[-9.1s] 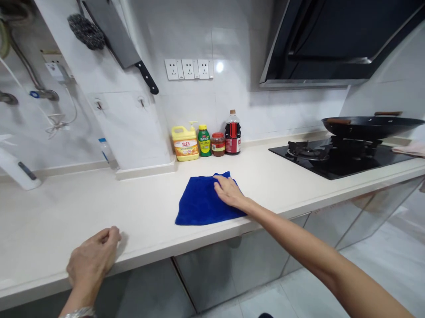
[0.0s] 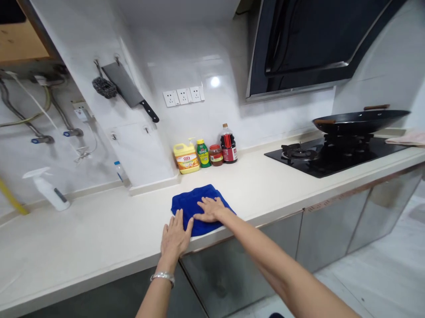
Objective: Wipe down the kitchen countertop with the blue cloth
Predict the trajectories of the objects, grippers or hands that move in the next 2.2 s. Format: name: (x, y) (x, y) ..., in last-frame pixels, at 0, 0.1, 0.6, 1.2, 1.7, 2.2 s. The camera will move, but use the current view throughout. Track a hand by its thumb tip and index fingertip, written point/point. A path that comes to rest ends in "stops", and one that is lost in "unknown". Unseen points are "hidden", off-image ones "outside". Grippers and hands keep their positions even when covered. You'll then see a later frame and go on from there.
blue cloth: (199, 208) (200, 211) (201, 211) (203, 212) (181, 211) (160, 239)
left hand: (193, 221)/(182, 211) (193, 221)/(182, 211) (182, 234)/(175, 225) (226, 212)/(217, 202) (194, 214)/(190, 206) (162, 260)/(166, 244)
right hand: (197, 214)/(200, 203) (202, 210)/(202, 205) (211, 208)/(215, 195) (243, 203)/(238, 199) (250, 200)/(243, 199) (251, 201)/(245, 201)

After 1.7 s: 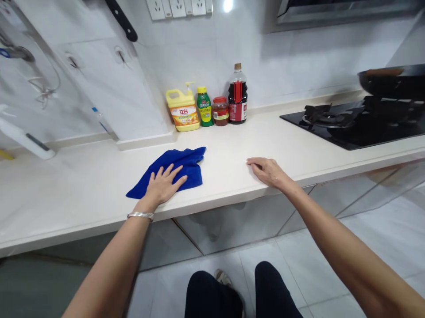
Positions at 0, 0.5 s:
blue cloth: (169, 172) (143, 202)
left hand: (185, 178)/(181, 168) (146, 223)/(150, 207)

